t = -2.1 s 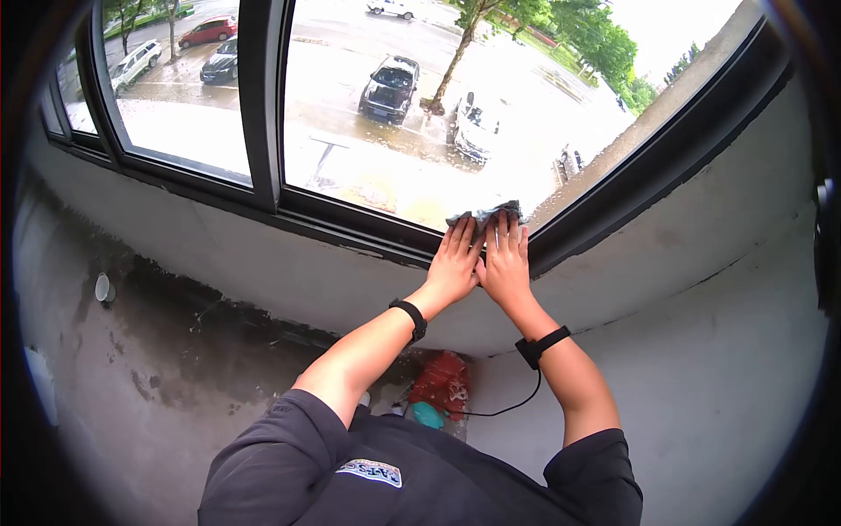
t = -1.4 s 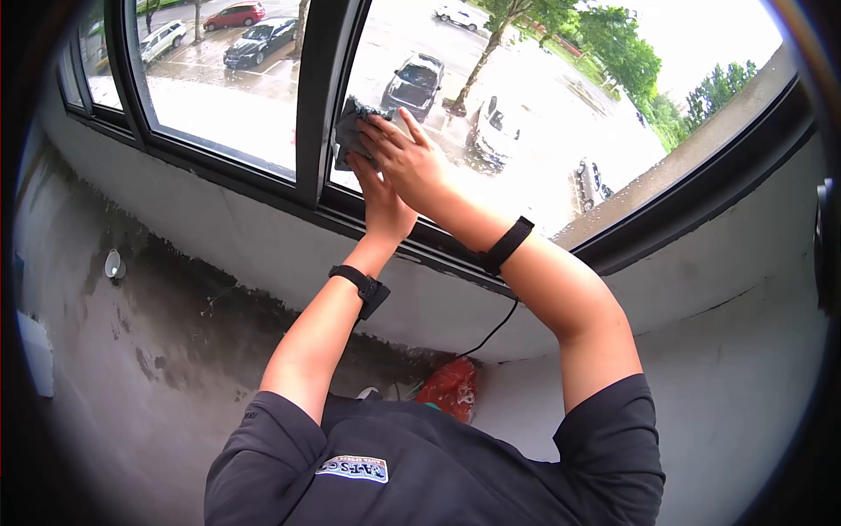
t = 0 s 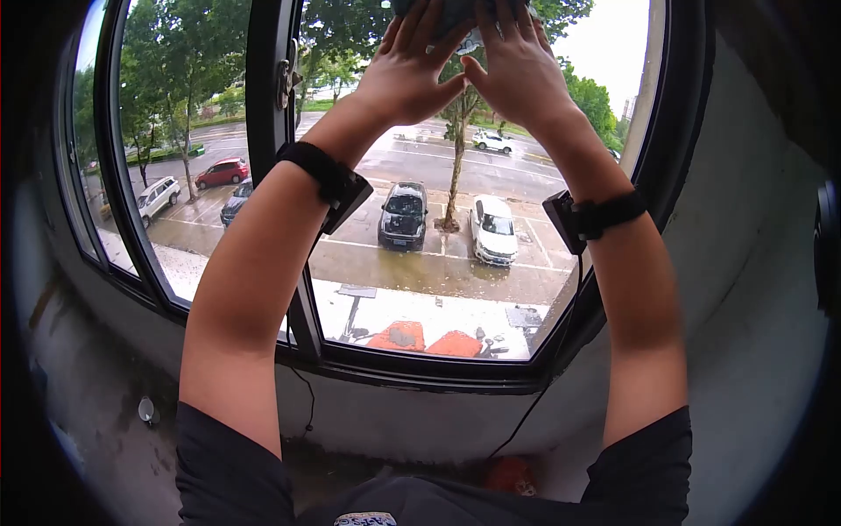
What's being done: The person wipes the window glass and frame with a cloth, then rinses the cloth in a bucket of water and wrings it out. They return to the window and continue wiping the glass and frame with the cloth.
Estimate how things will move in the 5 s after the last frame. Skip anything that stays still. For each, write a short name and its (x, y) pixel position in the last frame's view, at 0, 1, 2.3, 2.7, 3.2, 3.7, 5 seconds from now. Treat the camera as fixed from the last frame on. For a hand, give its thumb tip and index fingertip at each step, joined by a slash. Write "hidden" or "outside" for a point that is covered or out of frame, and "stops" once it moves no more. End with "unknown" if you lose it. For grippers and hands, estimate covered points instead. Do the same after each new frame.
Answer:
blue-grey patterned cloth: (457, 13) (440, 285) hidden (113, 486) (75, 412) (73, 365) (152, 417)
left hand: (462, 75)/(471, 19) (444, 342)/(453, 303) unknown
right hand: (466, 52)/outside (469, 299)/(462, 290) outside/(141, 525) (105, 471)/(106, 471) (75, 402)/(76, 402) (72, 367)/(75, 366) (152, 418)/(154, 420)

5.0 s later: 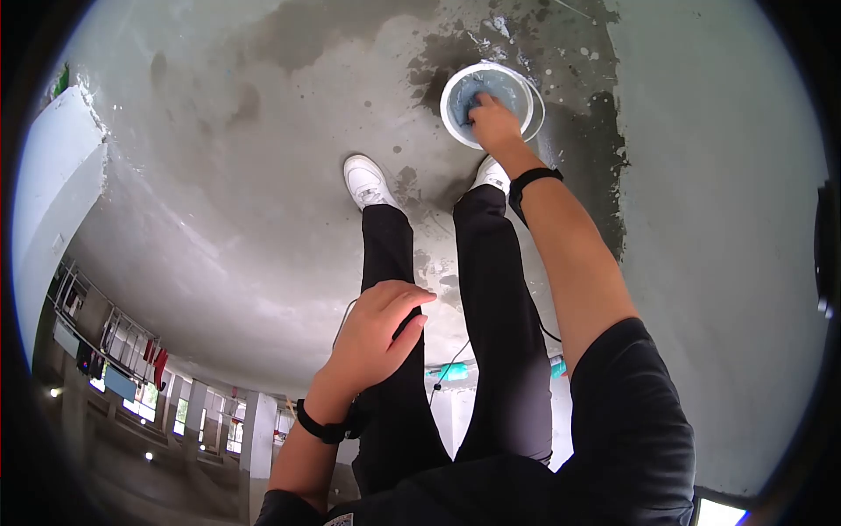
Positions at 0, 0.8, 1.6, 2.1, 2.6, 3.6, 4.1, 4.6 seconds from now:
blue-grey patterned cloth: (470, 103) (472, 110) (471, 103) (505, 165) (506, 205) (506, 157) (505, 163) (554, 205)
small white plastic bucket: (486, 105) (486, 105) (486, 105) (486, 105) (486, 105) (486, 105) (488, 105) (556, 143)
left hand: (419, 320)/(429, 299) (433, 308)/(442, 287) (438, 315)/(449, 292) (435, 259)/(443, 231) (498, 167)/(512, 150) (505, 124)/(518, 136) (525, 123)/(521, 135) (579, 146)/(572, 175)
right hand: (477, 120)/(471, 118) (479, 115)/(463, 103) (475, 107)/(475, 105) (529, 211)/(524, 195) (523, 253)/(523, 232) (542, 138)/(538, 121) (522, 121)/(527, 113) (558, 171)/(554, 168)

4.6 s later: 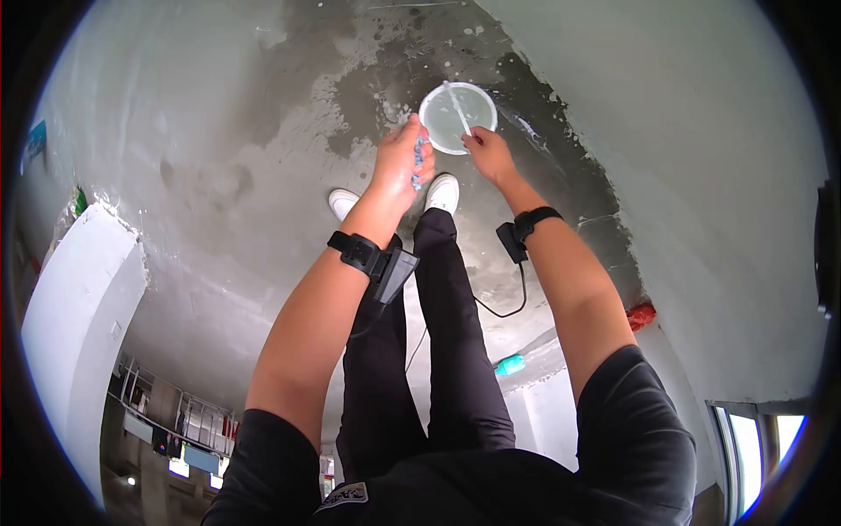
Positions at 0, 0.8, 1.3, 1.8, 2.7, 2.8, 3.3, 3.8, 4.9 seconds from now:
blue-grey patterned cloth: (419, 160) (443, 181) (447, 233) outside hidden hidden hidden hidden hidden
small white plastic bucket: (457, 117) (526, 140) (534, 150) stops
left hand: (414, 113)/(423, 135) (453, 143)/(460, 149) (465, 246)/(464, 156) unknown
right hand: (463, 138)/(464, 137) (529, 152)/(526, 157) (537, 187)/(533, 170) (620, 452)/(618, 429) unknown

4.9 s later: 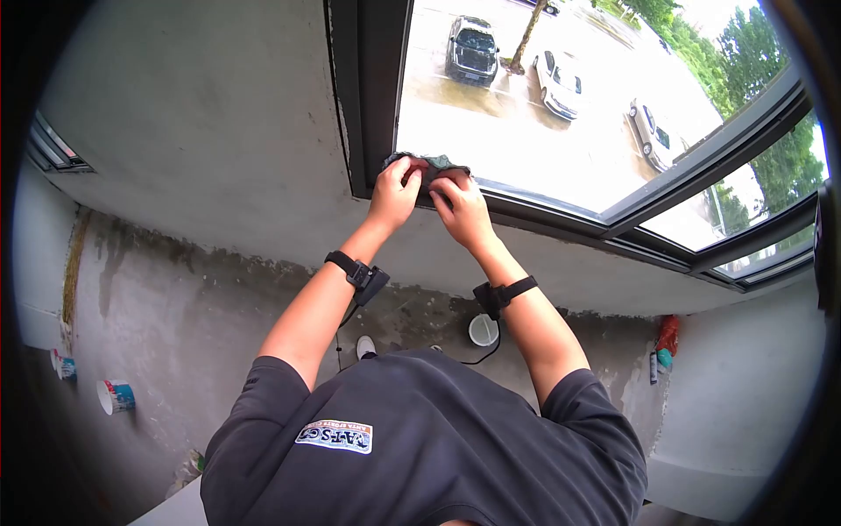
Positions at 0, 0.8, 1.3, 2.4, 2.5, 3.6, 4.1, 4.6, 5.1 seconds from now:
blue-grey patterned cloth: (428, 168) (443, 143) (445, 162) outside outside hidden hidden hidden hidden
left hand: (418, 170)/(423, 166) (423, 157)/(437, 146) (430, 175)/(438, 163) outside (490, 12)/outside unknown
right hand: (434, 197)/(434, 180) (451, 176)/(447, 154) (451, 193)/(449, 169) outside (511, 25)/(517, 10) unknown

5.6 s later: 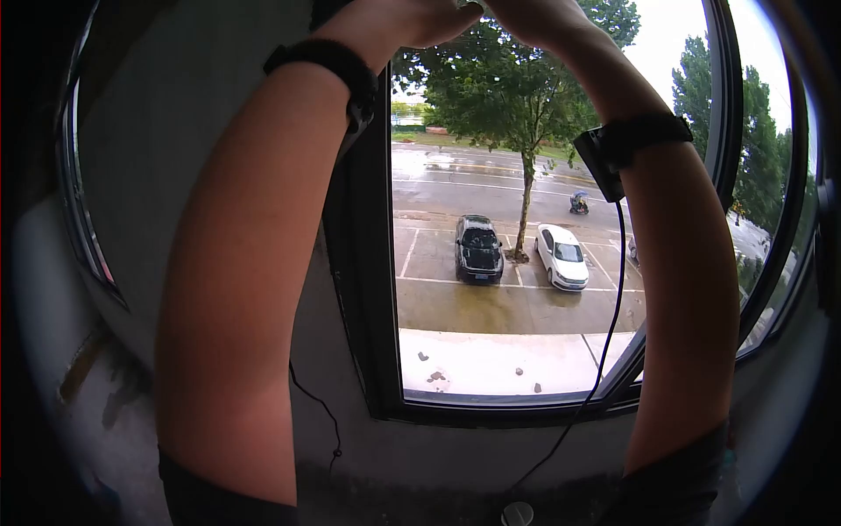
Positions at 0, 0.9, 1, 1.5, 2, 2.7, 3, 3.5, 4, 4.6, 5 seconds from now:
blue-grey patterned cloth: hidden (460, 158) (456, 210) (442, 349) (438, 391) (490, 315) (524, 209) (534, 16) (544, 12) (556, 8) (564, 6)
left hand: (483, 1)/outside (465, 245)/(450, 175) (461, 281)/(448, 218) (441, 389)/(434, 354) (437, 426)/(431, 394) (490, 363)/(487, 319) (528, 282)/(523, 217) (548, 97)/(533, 18) outside (543, 11)/outside (572, 97)/(564, 14)
right hand: outside (468, 225)/(463, 173) (465, 266)/(460, 220) (450, 376)/(443, 352) (441, 412)/(440, 391) (484, 351)/(495, 315) (519, 257)/(532, 208) (535, 69)/(542, 16) outside outside (559, 72)/(574, 11)

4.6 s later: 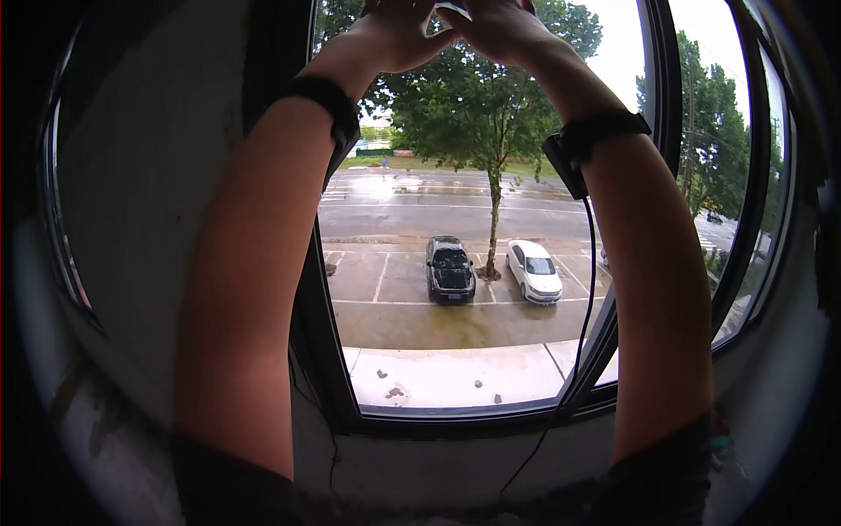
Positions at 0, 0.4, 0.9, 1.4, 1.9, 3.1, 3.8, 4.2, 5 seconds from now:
blue-grey patterned cloth: (457, 29) (465, 25) (490, 158) (473, 301) (465, 379) (494, 348) (549, 137) (542, 28) hidden
left hand: (453, 33)/outside (478, 112)/(465, 34) (487, 243)/(490, 171) unknown
right hand: (436, 6)/outside (462, 90)/(475, 29) (483, 226)/(501, 163) (470, 344)/(479, 304) (463, 408)/(469, 381) (484, 378)/(498, 348) (539, 189)/(559, 140) (533, 71)/(552, 27) unknown

